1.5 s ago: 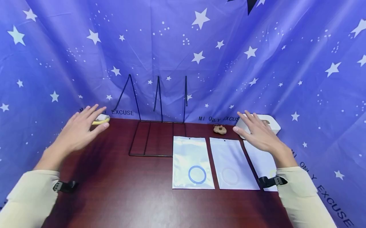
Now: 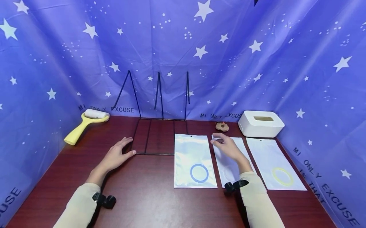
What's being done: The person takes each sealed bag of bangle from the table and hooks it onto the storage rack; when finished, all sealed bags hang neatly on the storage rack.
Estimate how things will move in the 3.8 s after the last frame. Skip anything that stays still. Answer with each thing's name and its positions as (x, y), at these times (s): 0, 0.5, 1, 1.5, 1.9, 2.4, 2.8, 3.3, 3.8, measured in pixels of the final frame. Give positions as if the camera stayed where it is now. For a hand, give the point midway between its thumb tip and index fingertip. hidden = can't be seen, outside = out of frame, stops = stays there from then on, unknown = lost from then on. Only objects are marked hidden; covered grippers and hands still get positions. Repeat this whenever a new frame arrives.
sealed bag with blue bangle: (193, 160) (193, 160) (193, 160) (193, 159) (193, 159) (193, 158) (192, 155) (184, 147) (170, 142)
right hand: (215, 138) (212, 140) (210, 143) (211, 143) (211, 142) (211, 138) (215, 136) (210, 132) (196, 126)

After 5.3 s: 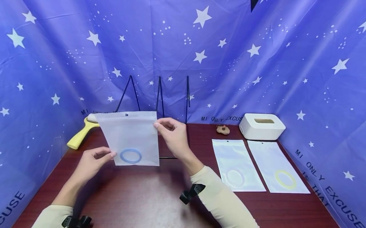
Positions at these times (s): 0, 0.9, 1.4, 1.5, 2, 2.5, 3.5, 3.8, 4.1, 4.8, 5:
sealed bag with blue bangle: (132, 140) (123, 137) (126, 131) (127, 127) (130, 117) (131, 111) (133, 105) stops
left hand: (117, 155) (109, 150) (112, 142) (113, 140) (117, 127) (119, 119) (121, 113) (120, 112) (119, 112) (127, 133) (132, 139)
right hand: (156, 124) (145, 121) (148, 113) (147, 110) (149, 101) (151, 91) (151, 85) (152, 86) (152, 88) (174, 106) (183, 112)

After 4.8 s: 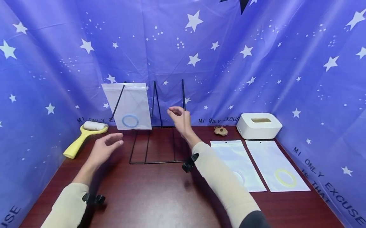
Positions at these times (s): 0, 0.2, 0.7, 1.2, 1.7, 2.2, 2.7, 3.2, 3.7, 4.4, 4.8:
sealed bag with white bangle: (237, 162) (237, 162) (237, 162) (237, 162) (237, 162) (237, 162) (237, 162) (232, 164) (233, 164) (234, 167) (228, 165)
left hand: (124, 138) (129, 144) (133, 154) (134, 157) (134, 157) unknown
right hand: (170, 110) (179, 115) (199, 126) (224, 131) (245, 137) (247, 142) (243, 145) (246, 147) (247, 145) (247, 141) (244, 137)

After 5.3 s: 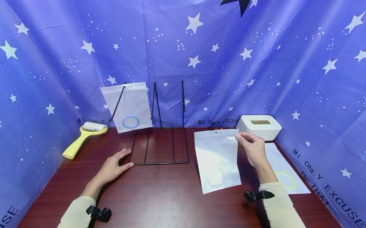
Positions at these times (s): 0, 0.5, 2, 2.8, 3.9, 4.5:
sealed bag with white bangle: (218, 161) (211, 156) (187, 151) (173, 153) (154, 144) (154, 139)
left hand: (134, 158) (134, 158) (158, 166) (155, 170) (137, 162) (138, 156)
right hand: (239, 136) (236, 134) (214, 130) (200, 131) (180, 123) (179, 118)

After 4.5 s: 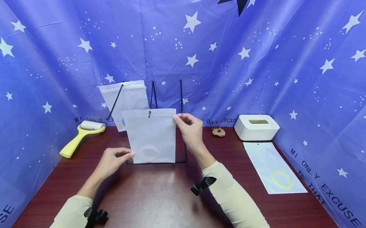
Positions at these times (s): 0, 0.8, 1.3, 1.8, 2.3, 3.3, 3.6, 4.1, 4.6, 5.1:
sealed bag with white bangle: (152, 137) (152, 127) (154, 120) (154, 113) (154, 109) stops
left hand: (136, 155) (137, 144) (138, 135) (138, 127) (140, 122) (131, 137) (132, 148) (132, 156) stops
right hand: (176, 117) (175, 107) (174, 100) (174, 93) (174, 90) (193, 105) (204, 111) (223, 123) (246, 133) (273, 139)

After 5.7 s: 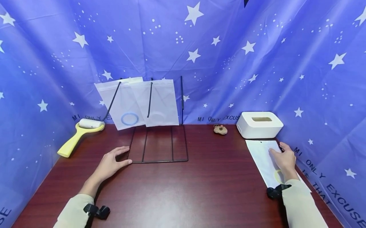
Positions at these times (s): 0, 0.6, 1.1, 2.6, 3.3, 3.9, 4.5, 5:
sealed bag with yellow bangle: (271, 165) (271, 165) (271, 167) (258, 168) (233, 166) (216, 160) (213, 155) (203, 145)
right hand: (281, 147) (279, 149) (278, 147) (270, 139) (258, 132) (246, 128) (238, 124) (230, 122)

